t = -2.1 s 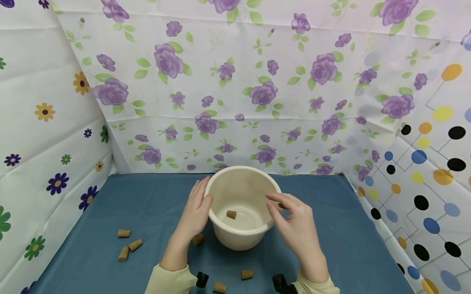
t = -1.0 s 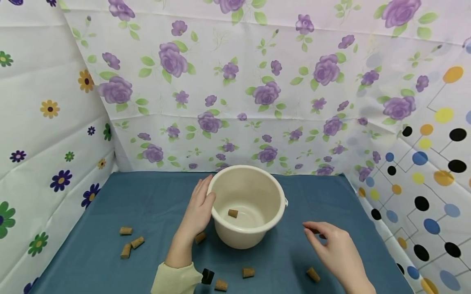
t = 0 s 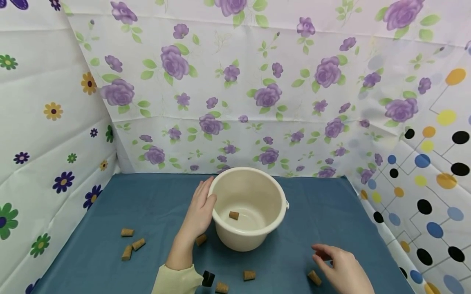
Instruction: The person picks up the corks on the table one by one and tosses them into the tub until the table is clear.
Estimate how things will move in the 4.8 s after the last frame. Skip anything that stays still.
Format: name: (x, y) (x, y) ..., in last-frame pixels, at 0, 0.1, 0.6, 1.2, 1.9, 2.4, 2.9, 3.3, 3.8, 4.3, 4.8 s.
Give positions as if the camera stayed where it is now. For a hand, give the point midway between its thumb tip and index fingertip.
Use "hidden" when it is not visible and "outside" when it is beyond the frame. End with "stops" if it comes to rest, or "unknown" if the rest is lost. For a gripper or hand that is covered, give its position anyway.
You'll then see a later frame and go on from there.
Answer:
right hand: (305, 250) (305, 252) (306, 259) (307, 266) (308, 269) (307, 271) (307, 273) (309, 273) (309, 274) stops

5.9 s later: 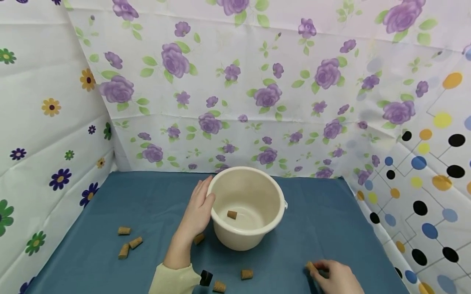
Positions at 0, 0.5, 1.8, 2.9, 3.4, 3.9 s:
brown cork: (311, 268) (306, 224) (277, 196) (234, 226) stops
right hand: (304, 270) (300, 223) (273, 195) stops

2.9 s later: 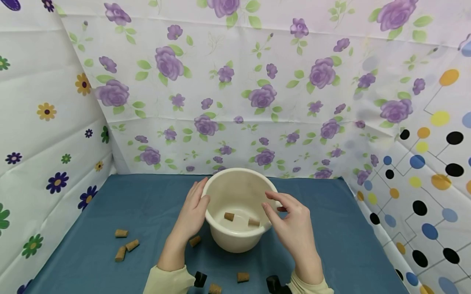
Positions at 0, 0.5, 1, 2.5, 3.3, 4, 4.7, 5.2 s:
right hand: (260, 197) (262, 197) (264, 197) (263, 210) (254, 251) (252, 257) (247, 268) (244, 272)

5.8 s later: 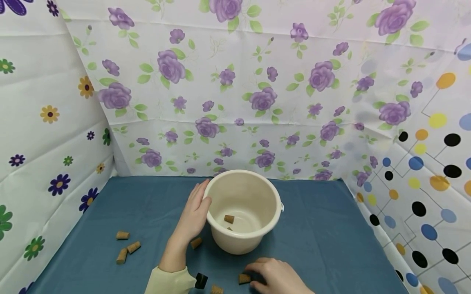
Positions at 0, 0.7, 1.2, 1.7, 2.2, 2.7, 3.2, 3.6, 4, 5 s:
brown cork: (244, 278) (244, 278) (244, 279) (245, 278) (244, 278) (245, 277) (245, 278) (245, 276) (247, 273) (264, 244)
right hand: (243, 276) (240, 278) (241, 279) (242, 278) (242, 277) (242, 276) (242, 276) (242, 275) (244, 272) (259, 243)

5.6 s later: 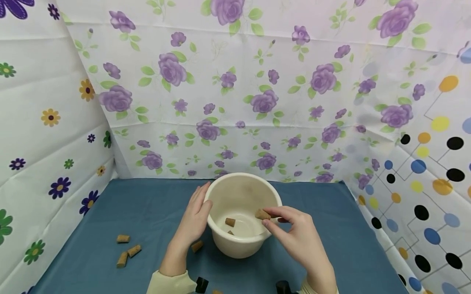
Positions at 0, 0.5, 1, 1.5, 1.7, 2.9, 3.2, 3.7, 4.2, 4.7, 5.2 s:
brown cork: (263, 215) (264, 211) (262, 211) (262, 210) (262, 210) (231, 227) stops
right hand: (259, 214) (260, 210) (258, 211) (259, 209) (260, 209) (258, 208) (258, 208) (258, 208) (258, 211) (254, 217) (241, 232)

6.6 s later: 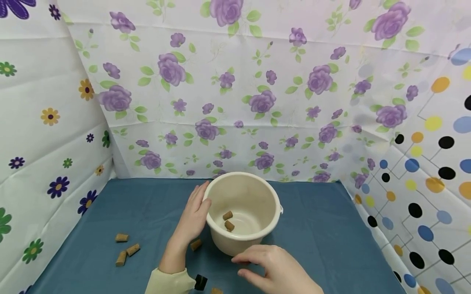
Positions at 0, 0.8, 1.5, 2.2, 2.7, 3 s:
right hand: (232, 265) (229, 269) (226, 273) (221, 276) (220, 277) (218, 279)

